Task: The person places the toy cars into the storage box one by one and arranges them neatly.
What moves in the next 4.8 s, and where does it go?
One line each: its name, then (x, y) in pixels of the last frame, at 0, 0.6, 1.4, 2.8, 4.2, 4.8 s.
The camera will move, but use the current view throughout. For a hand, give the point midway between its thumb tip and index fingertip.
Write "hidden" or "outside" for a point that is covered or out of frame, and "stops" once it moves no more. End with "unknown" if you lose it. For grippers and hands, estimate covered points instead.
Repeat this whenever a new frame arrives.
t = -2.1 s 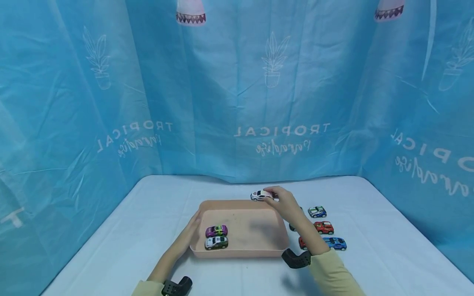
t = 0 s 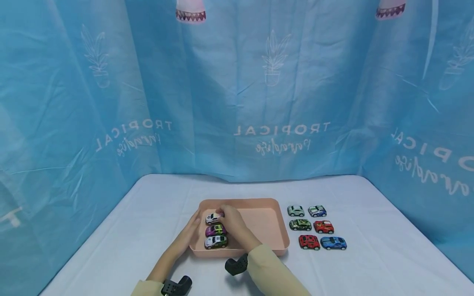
right hand: (217, 216) (219, 217) (231, 209) (266, 220) (303, 218) (318, 223)

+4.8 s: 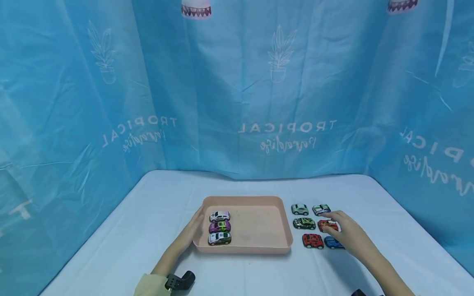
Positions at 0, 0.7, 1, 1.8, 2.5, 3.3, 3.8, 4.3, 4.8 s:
blue toy car: (334, 243) (336, 242) (337, 242) (338, 242) (337, 239) (312, 219) (287, 214) (268, 219) (253, 231)
right hand: (323, 223) (333, 237) (333, 240) (334, 243) (336, 239) (314, 219) (289, 214) (270, 220) (255, 230)

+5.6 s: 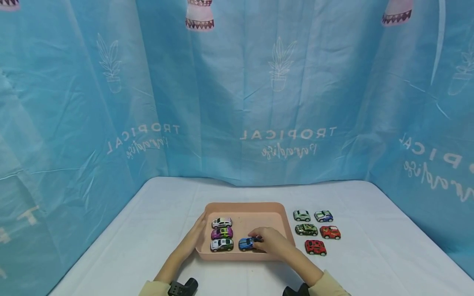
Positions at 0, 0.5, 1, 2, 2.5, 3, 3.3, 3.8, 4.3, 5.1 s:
orange-red toy car: (330, 232) (330, 232) (330, 232) (330, 232) (330, 232) (332, 232) (331, 229) (324, 219) (305, 211) (264, 209)
right hand: (251, 242) (258, 232) (280, 223) (320, 214) (328, 225) (332, 230) (331, 227) (323, 218) (306, 209) (265, 206)

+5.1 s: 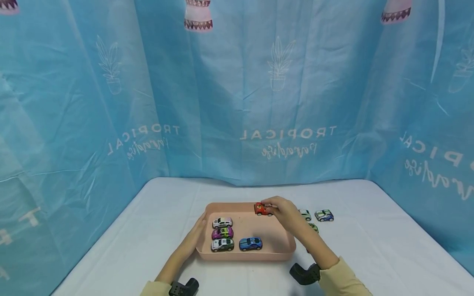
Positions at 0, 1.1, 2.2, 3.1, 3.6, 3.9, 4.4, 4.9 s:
orange-red toy car: (264, 209) (249, 230) stops
right hand: (265, 207) (248, 228) (256, 221) (288, 215) (306, 208) (315, 207) (323, 210) (327, 216)

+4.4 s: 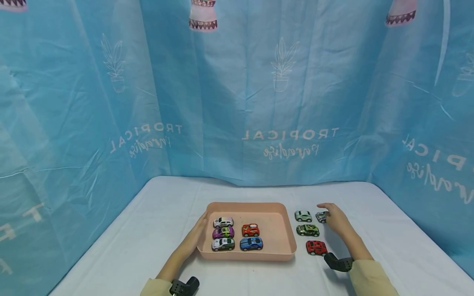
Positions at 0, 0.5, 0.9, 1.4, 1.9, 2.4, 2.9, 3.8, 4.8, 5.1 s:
white, green and blue toy car: (324, 217) (324, 218) (324, 218) (325, 218) (323, 218) (318, 213) (301, 207) (265, 202) (247, 217) (248, 219)
right hand: (324, 211) (328, 217) (327, 217) (327, 217) (324, 218) (318, 213) (302, 205) (265, 201) (247, 214) (248, 217)

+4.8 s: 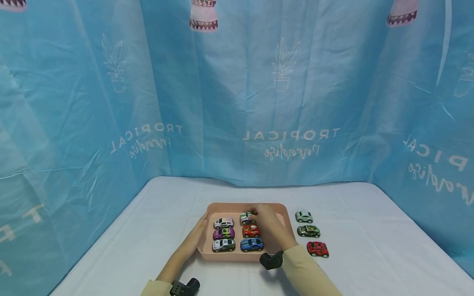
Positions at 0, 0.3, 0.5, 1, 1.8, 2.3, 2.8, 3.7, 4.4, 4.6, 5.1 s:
red and black toy car: (318, 249) (318, 249) (318, 249) (318, 249) (318, 249) (318, 249) (318, 249) (318, 249) (317, 248) (317, 247) (315, 236)
right hand: (248, 215) (249, 218) (249, 217) (251, 211) (260, 211) (269, 216) (286, 222) (316, 250) (317, 249) (316, 248) (313, 238)

